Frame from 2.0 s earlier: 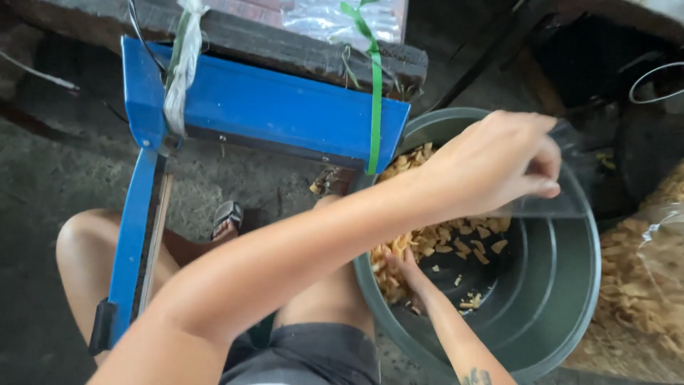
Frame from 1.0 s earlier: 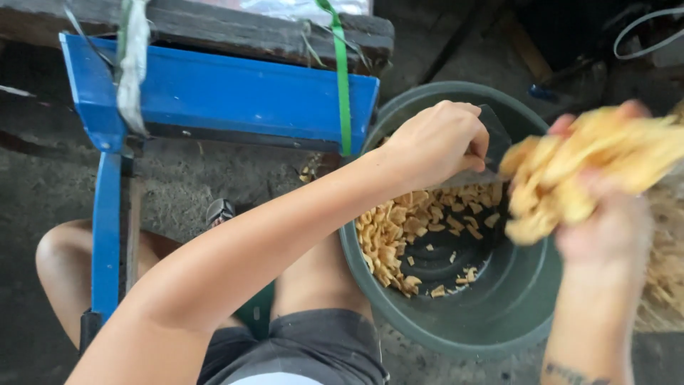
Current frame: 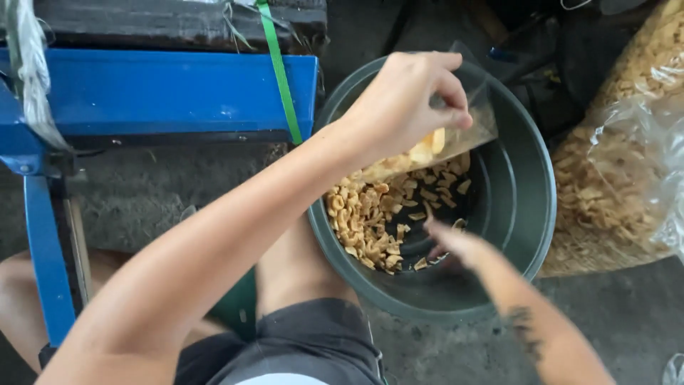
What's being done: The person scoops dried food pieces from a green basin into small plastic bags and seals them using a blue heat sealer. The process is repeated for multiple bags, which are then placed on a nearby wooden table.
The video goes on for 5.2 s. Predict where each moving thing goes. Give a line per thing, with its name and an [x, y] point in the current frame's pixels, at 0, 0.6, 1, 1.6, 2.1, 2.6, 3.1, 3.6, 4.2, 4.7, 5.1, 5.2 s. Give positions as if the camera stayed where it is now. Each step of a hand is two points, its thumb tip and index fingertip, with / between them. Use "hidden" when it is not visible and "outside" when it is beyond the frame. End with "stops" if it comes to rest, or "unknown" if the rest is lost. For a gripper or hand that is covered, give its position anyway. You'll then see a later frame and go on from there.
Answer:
small clear plastic bag: [433, 144] [419, 112] [405, 132] [421, 158] [420, 146] [417, 129] [402, 118] [405, 143] [430, 143] [479, 145] [465, 95] [462, 109]
handful of dried chips: [411, 155] [407, 124] [378, 145] [405, 164] hidden hidden hidden hidden hidden hidden hidden hidden
handful of dried chips: hidden [351, 184] [351, 198] [510, 77] [425, 159] [406, 135] [392, 126] hidden hidden hidden hidden hidden
handful of dried chips: hidden hidden hidden hidden hidden [349, 219] [347, 172] [492, 154] [448, 119] hidden hidden hidden
left hand: [467, 115]/[467, 114] [440, 102]/[438, 98] [436, 102]/[435, 96] [453, 141]/[448, 133] [446, 128]/[443, 124] [455, 97]/[449, 96] [442, 89]/[435, 96] [438, 117]/[432, 115] [454, 126]/[450, 124] [553, 116]/[548, 71] [385, 205]/[349, 106] [389, 213]/[347, 114]
right hand: [428, 207]/[423, 220] [330, 199]/[362, 182] [337, 226]/[350, 195] [560, 65]/[556, 32] [531, 106]/[534, 93] [360, 197]/[349, 216] [325, 183]/[347, 178] [464, 179]/[471, 132] [511, 103]/[522, 87] [405, 192]/[411, 164] [414, 198]/[421, 156] [408, 198]/[415, 154]

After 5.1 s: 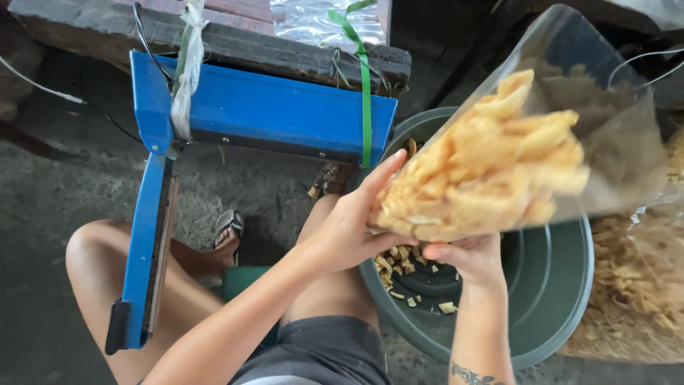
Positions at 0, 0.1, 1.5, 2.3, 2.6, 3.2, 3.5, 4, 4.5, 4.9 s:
small clear plastic bag: [502, 160] [498, 172] [413, 224] [409, 216] [414, 226] [427, 209] [418, 220] [410, 226] [411, 233] [416, 228]
few dried chip pieces: hidden hidden hidden hidden [428, 213] [567, 180] hidden hidden hidden hidden
left hand: [417, 247]/[399, 154] [419, 256]/[396, 161] [391, 194]/[389, 192] [419, 265]/[384, 170] [421, 265]/[396, 186] [421, 256]/[393, 169] [407, 207]/[400, 170] [382, 190]/[377, 197] [393, 197]/[389, 199] [393, 197]/[390, 198]
right hand: [439, 247]/[450, 209] [433, 246]/[445, 206] [508, 202]/[473, 204] [482, 215]/[475, 179] [424, 224]/[416, 192] [579, 191]/[596, 159] [467, 207]/[437, 178] [484, 206]/[459, 215] [502, 206]/[468, 206] [506, 204]/[481, 205]

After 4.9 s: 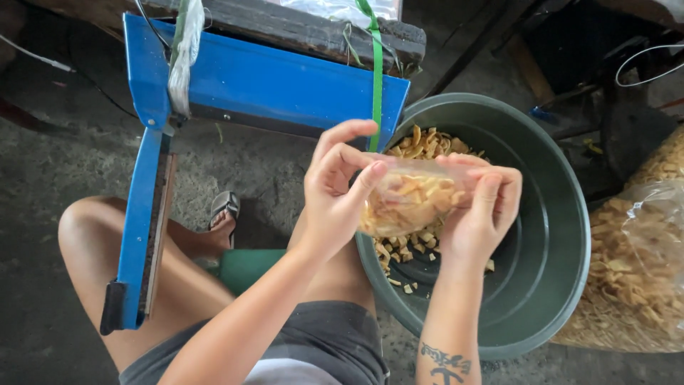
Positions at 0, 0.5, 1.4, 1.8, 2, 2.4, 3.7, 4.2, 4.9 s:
small clear plastic bag: [411, 198] [406, 208] [421, 200] [404, 200] [405, 195] [404, 203] [406, 196] [401, 207] [407, 211]
left hand: [390, 166]/[387, 167] [411, 197]/[403, 198] [394, 174]/[393, 173] [384, 166]/[388, 172] [375, 162]/[374, 169] [415, 191]/[396, 157] [387, 168]/[376, 175] [423, 203]/[414, 156] [393, 182]/[410, 177]
right hand: [500, 176]/[476, 178] [438, 189]/[439, 205] [496, 183]/[472, 195] [477, 171]/[463, 180] [492, 176]/[471, 182] [428, 185]/[433, 183] [486, 175]/[464, 186] [440, 177]/[441, 182] [482, 200]/[444, 195]

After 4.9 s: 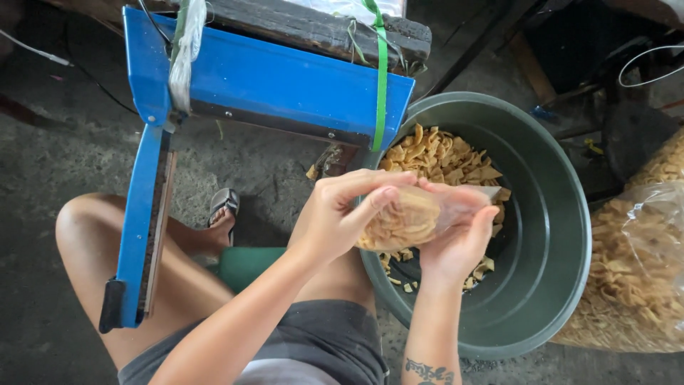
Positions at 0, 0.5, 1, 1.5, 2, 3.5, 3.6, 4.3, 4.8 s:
small clear plastic bag: [408, 216] [425, 203] [418, 194] [415, 207] [421, 212] [279, 161] [278, 159] [286, 181] [289, 182]
blue heat sealer arm: [140, 225] [140, 225] [140, 225] [140, 225] [140, 225] [140, 225] [140, 225] [140, 225] [192, 247]
left hand: [394, 188]/[412, 182] [406, 172]/[426, 165] [382, 165]/[402, 169] [431, 194]/[420, 184] [402, 171]/[426, 178] [246, 114]/[226, 127] [246, 114]/[226, 128] [234, 149]/[332, 160] [249, 153]/[354, 161]
right hand: [486, 206]/[445, 200] [511, 184]/[494, 195] [493, 192]/[475, 196] [435, 192]/[435, 194] [501, 190]/[466, 198] [353, 138]/[349, 158] [352, 138]/[350, 158] [333, 150]/[372, 146] [186, 382]/[204, 346]

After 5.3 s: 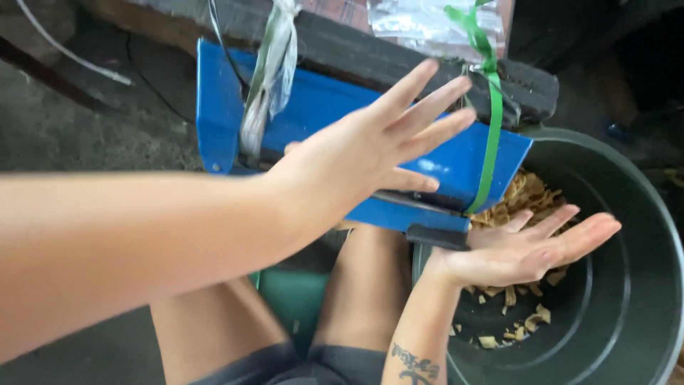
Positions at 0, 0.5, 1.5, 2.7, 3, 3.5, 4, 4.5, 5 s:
small clear plastic bag: [344, 226] hidden hidden hidden [407, 142] stops
blue heat sealer arm: [369, 212] [369, 233] [404, 224] [393, 215] [391, 151] [381, 115] [372, 110] [370, 111] [259, 166]
left hand: [295, 155]/[443, 174] [342, 259]/[322, 201] [348, 264]/[346, 233] [335, 254]/[331, 232] [255, 199]/[221, 136] [216, 178]/[186, 126] [222, 178]/[198, 127] [280, 188]/[266, 142] [322, 218]/[318, 202]
right hand: [553, 254]/[594, 224] [584, 268]/[611, 240] [607, 257]/[624, 228] [589, 239]/[603, 213] [553, 176]/[562, 151] [510, 142]/[514, 118] [498, 132]/[506, 106] [476, 148]/[487, 118] [328, 122]/[347, 76]

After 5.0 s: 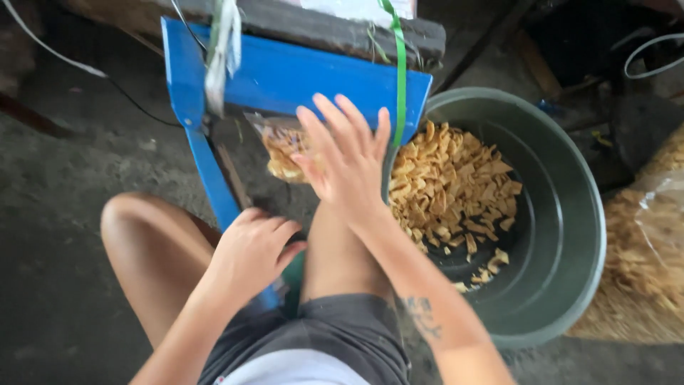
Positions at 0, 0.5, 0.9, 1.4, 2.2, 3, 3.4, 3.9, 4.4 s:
small clear plastic bag: [286, 148] [283, 163] [288, 155] [311, 171] [298, 233] hidden hidden hidden hidden
blue heat sealer arm: [227, 209] [149, 230] stops
small clear plastic bag: hidden hidden hidden hidden outside outside outside [343, 232] [336, 250]
left hand: [300, 246]/[294, 230] [235, 143]/[242, 130] [247, 129]/[250, 136] [247, 147]/[256, 161] outside [335, 52]/[317, 11] outside [349, 240]/[372, 244] [326, 233]/[331, 228]
right hand: [291, 155]/[302, 112] [235, 110]/[217, 81] [359, 139]/[329, 114] [296, 224]/[327, 168] [369, 248]/[293, 198] [333, 304]/[304, 299] [355, 266]/[343, 245] [382, 218]/[382, 226] [353, 250]/[349, 239]

